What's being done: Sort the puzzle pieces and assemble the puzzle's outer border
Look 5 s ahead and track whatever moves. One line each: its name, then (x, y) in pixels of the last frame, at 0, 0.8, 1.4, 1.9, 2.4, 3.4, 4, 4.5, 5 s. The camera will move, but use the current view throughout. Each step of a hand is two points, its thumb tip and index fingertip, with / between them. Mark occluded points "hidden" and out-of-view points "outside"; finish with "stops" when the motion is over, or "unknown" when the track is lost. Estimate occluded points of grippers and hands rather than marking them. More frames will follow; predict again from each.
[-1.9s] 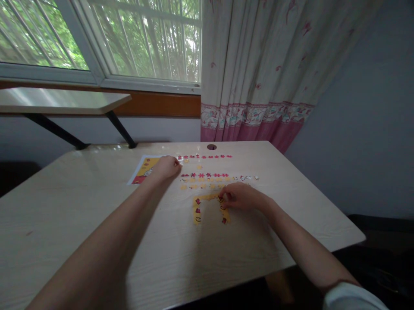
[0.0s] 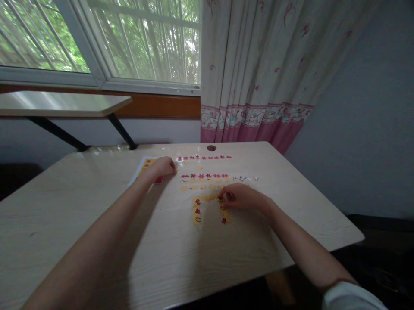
yellow edge puzzle piece: (175, 170) (173, 168) (186, 183) (204, 205) (199, 228) stops
right hand: (224, 207)/(220, 199) (223, 206)/(220, 199) (217, 207)/(217, 207) (208, 212)/(208, 212) (205, 229)/(208, 229) (204, 230)/(204, 230) (225, 217)/(220, 197) stops

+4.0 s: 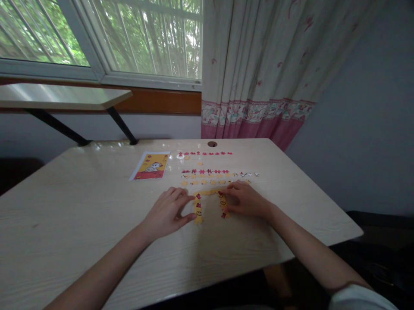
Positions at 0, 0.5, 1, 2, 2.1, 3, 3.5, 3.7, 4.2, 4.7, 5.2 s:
yellow edge puzzle piece: (187, 158) (187, 158) (187, 158) (187, 158) (187, 158) (200, 168) (211, 176) (217, 185) (217, 189) (226, 183) (229, 220)
left hand: (195, 216)/(196, 199) (194, 217)/(196, 200) (196, 217)/(197, 197) (181, 174)/(181, 176) (180, 162)/(180, 164) unknown
right hand: (225, 211)/(220, 192) (225, 210)/(219, 192) (226, 210)/(220, 191) (226, 207)/(220, 192) (227, 207)/(220, 192) (227, 206)/(220, 192) (224, 190)/(220, 184) (223, 191)/(220, 184) (222, 193)/(219, 188) (229, 187)/(227, 182) (232, 226)/(230, 217)

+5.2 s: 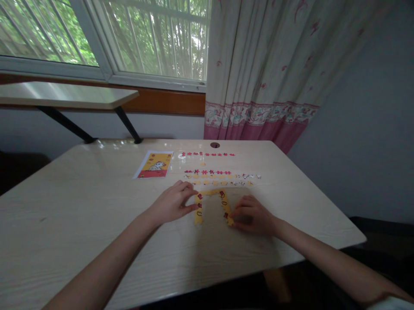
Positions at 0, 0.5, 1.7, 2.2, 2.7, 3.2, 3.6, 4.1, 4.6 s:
yellow edge puzzle piece: (202, 164) (202, 164) (202, 164) (202, 164) (202, 164) (204, 164) (204, 171) (208, 196) (208, 192)
left hand: (199, 207)/(200, 195) (199, 207)/(200, 195) (217, 228)/(227, 218) (213, 224)/(222, 212) (197, 209)/(200, 194) (198, 211)/(199, 194) (197, 192)/(198, 189) (208, 197)/(208, 201) (202, 195)/(204, 192)
right hand: (234, 227)/(232, 218) (234, 227)/(231, 219) (233, 224)/(232, 219) (234, 224)/(230, 222) (221, 181)/(219, 182) (203, 166)/(205, 166) (207, 172)/(205, 169) (211, 199)/(210, 196) (218, 194)/(217, 189)

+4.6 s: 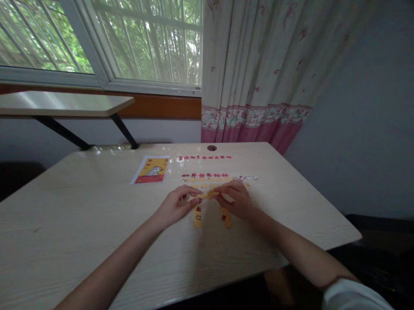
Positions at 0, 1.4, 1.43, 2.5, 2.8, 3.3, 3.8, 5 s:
yellow edge puzzle piece: (204, 195) (197, 232) stops
left hand: (199, 199)/(201, 195) (195, 216)/(199, 199) (195, 216)/(199, 199) (194, 220)/(198, 198) (195, 220)/(198, 198) (194, 212)/(196, 194) (187, 195)/(184, 197) (187, 196)/(186, 197)
right hand: (215, 197)/(214, 192) (204, 234)/(201, 228) (207, 231)/(202, 225) (227, 220)/(217, 197) (227, 220)/(217, 197) (224, 201)/(219, 191) (204, 157)/(201, 157) (184, 159)/(181, 159)

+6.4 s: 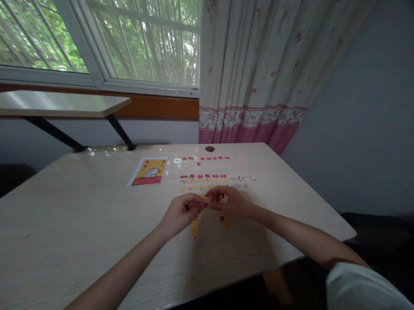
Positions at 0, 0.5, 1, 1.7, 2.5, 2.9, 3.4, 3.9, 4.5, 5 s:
red corner puzzle piece: (206, 203) (214, 202) (218, 199) (226, 208) (228, 231) stops
red corner puzzle piece: (199, 164) (199, 164) (199, 164) (199, 164) (199, 164) (199, 164) (199, 164) (199, 164) (209, 178) (210, 203)
left hand: (204, 203)/(204, 207) (210, 203)/(209, 207) (208, 202)/(209, 203) (198, 209)/(201, 208) (220, 240)/(222, 237) (219, 239)/(221, 236) (192, 209)/(195, 202) (190, 208)/(192, 200) (195, 201)/(198, 203) (207, 205)/(206, 210)
right hand: (209, 207)/(207, 198) (220, 205)/(217, 198) (222, 203)/(221, 197) (231, 210)/(229, 205) (235, 235)/(232, 228) (234, 235)/(234, 234) (220, 190)/(219, 191) (199, 165)/(197, 164) (209, 179)/(209, 179) (211, 202)/(212, 202)

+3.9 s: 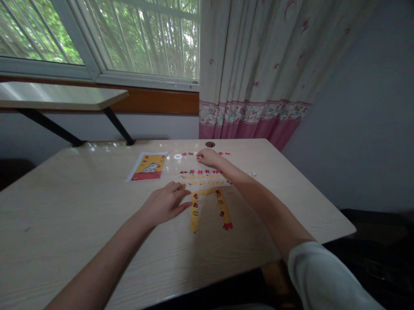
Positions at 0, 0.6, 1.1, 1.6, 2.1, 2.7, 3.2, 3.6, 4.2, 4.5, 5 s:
red corner puzzle piece: (199, 159) (209, 173) (209, 197) (209, 196) (194, 235) stops
left hand: (189, 203)/(191, 195) (195, 196)/(197, 198) (206, 200)/(205, 205) (204, 200)/(206, 200) (194, 214)/(198, 199) (190, 227)/(198, 199) (192, 226)/(197, 200) (194, 229)/(197, 202) (194, 227)/(198, 197) (192, 225)/(196, 194) (193, 228)/(197, 196)
right hand: (199, 161)/(197, 159) (209, 175)/(209, 174) (211, 198)/(211, 197) (216, 195)/(216, 195) (201, 235)/(205, 234) (200, 236)/(206, 235) (201, 235)/(207, 234) (202, 234)/(206, 233) (211, 224)/(206, 220) (227, 215)/(218, 191) (226, 223)/(216, 193)

